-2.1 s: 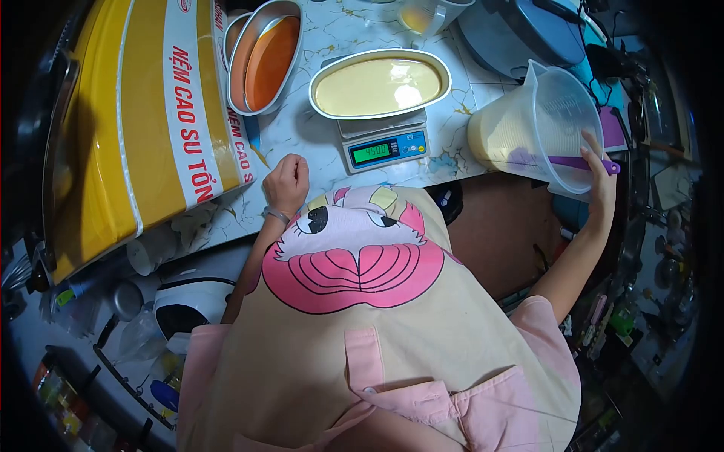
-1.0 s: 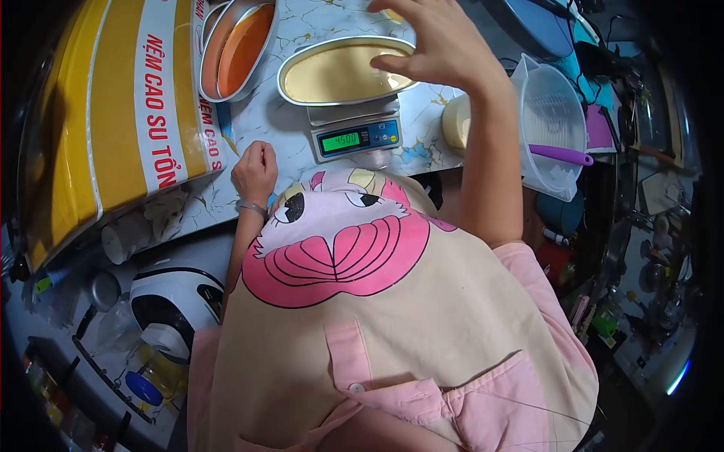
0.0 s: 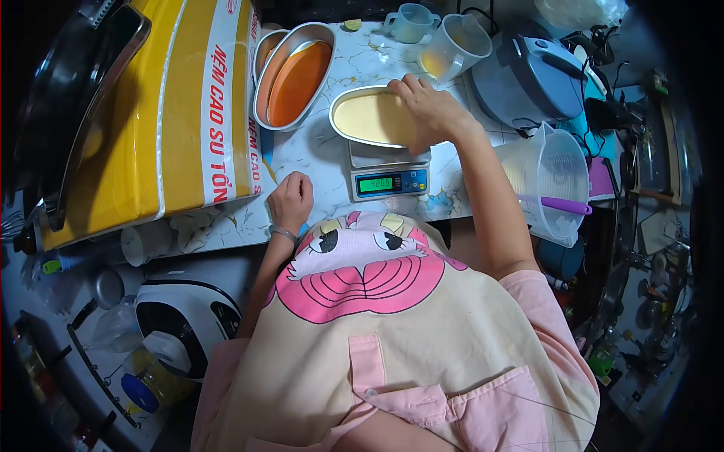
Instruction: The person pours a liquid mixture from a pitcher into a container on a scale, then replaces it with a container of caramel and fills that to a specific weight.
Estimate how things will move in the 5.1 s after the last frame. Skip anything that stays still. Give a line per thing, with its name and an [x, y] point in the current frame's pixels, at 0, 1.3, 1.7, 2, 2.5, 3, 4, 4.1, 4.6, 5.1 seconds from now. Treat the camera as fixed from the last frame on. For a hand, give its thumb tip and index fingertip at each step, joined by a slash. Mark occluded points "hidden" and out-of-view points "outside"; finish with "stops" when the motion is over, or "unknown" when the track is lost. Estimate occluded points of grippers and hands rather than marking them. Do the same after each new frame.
oval metal pan of custard: [382, 118] [370, 50] [361, 51] [357, 53] [364, 53] stops
oval metal pan with caramel base: [294, 77] [290, 76] [283, 83] [289, 87] [359, 108] [392, 121] stops
crumpled white tissue: hidden [295, 184] [293, 182] [291, 191] [299, 198] [314, 166] hidden hidden [316, 188] [322, 176]
left hand: [306, 177]/[303, 182] [278, 120]/[298, 130] [271, 131]/[287, 135] [270, 141]/[292, 145] [302, 143]/[309, 161] [329, 121]/[335, 137] [331, 162]/[328, 154] [331, 161]/[328, 154] [322, 152]/[324, 147] [331, 130]/[336, 128]
right hand: [418, 149]/[398, 90] [385, 75]/[394, 31] [376, 73]/[380, 31] [373, 75]/[376, 33] [463, 80]/[440, 74] [477, 136]/[451, 123] [416, 186]/[436, 159] [415, 186]/[436, 160] [420, 180]/[442, 155] [461, 137]/[448, 120]

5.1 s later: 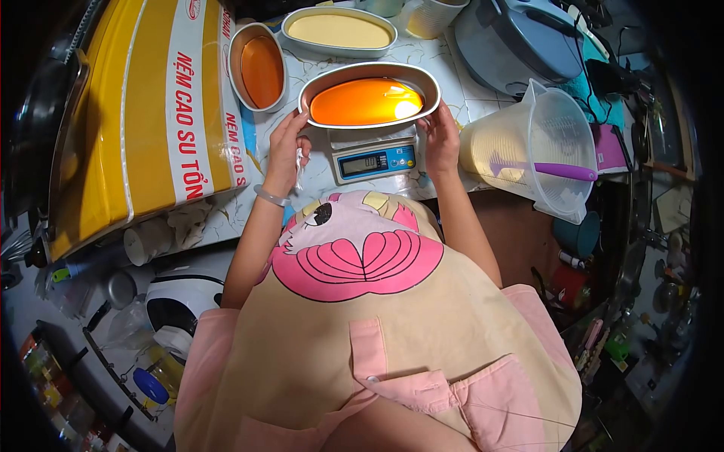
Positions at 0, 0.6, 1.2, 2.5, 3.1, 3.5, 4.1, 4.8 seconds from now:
clear plastic pitcher with purple spatula: [532, 149] [532, 149] [530, 148] [532, 147] [529, 129] [503, 118] [487, 115] [492, 112]
left hand: [302, 114]/[311, 112] [287, 140]/[289, 133] [303, 171]/[296, 177] [335, 184]/[340, 188] [266, 194]/[268, 190] stops
right hand: [444, 107]/[431, 91] [446, 186]/[446, 174] [582, 167]/[596, 161] [582, 158]/[570, 177] [585, 140]/[572, 132] [558, 97]/[552, 88] [529, 78]/[545, 84] [526, 71]/[540, 79]

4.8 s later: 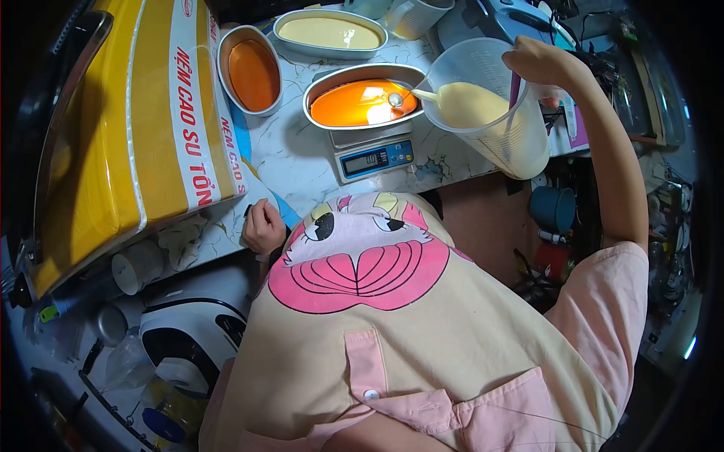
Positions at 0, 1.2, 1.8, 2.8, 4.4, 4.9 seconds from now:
clear plastic pitcher with purple spatula: [486, 104] [488, 103] [492, 102] [493, 99] [498, 97] [500, 97]
right hand: [514, 67]/[526, 72] [515, 64]/[526, 67] [523, 67]/[527, 64] [522, 65]/[520, 58] [536, 73]/[541, 69] [545, 76]/[543, 64]

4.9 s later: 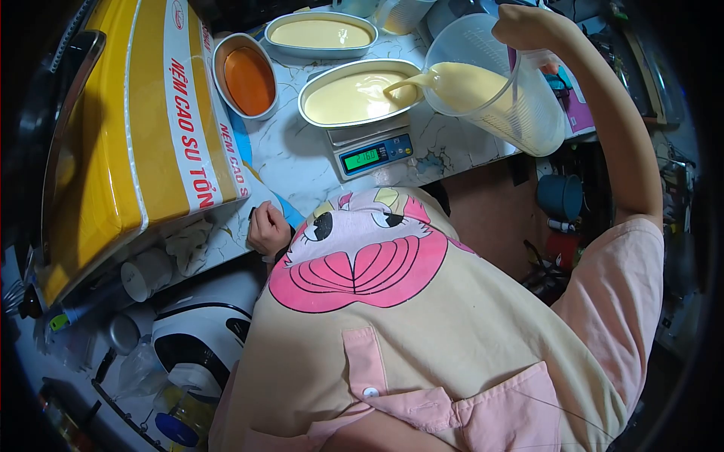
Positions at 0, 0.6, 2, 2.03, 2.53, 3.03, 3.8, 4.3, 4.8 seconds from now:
right hand: [536, 57]/[532, 46] [530, 55]/[530, 50] [529, 46]/[529, 39] [527, 44]/[528, 37] [523, 47]/[528, 47] [515, 45]/[523, 44] [524, 42]/[530, 43] [519, 38]/[532, 48] [512, 32]/[531, 43]

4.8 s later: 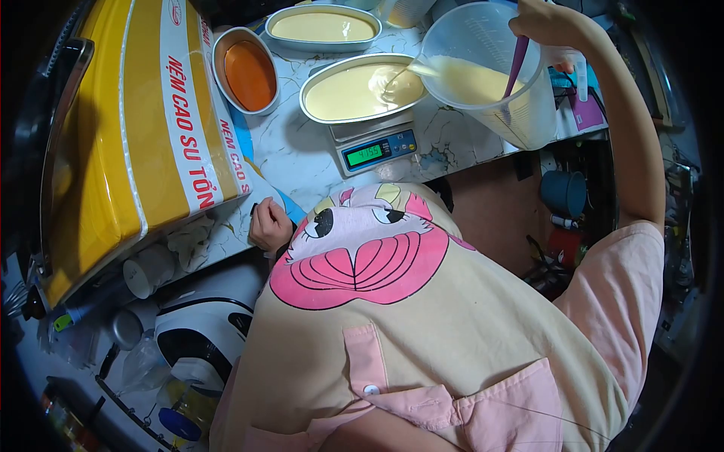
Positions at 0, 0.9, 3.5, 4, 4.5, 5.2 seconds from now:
clear plastic pitcher with purple spatula: [489, 72] [493, 84] [496, 79] [503, 79] [501, 79] [487, 80]
right hand: [520, 30]/[540, 41] [528, 47]/[532, 42] [532, 42]/[539, 42] [562, 64]/[552, 49] [565, 68]/[552, 48] [527, 44]/[536, 48]

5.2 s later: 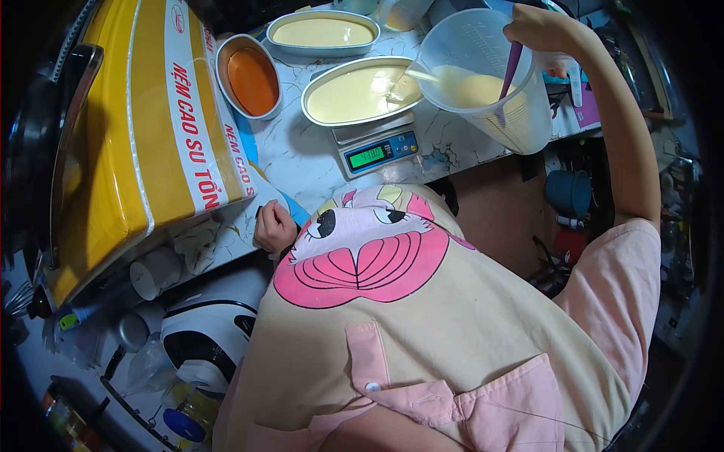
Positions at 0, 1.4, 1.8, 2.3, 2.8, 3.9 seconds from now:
right hand: [521, 40]/[531, 45] [541, 48]/[542, 41] [516, 34]/[533, 46] [518, 40]/[532, 50] [521, 36]/[535, 48] [539, 46]/[543, 45]

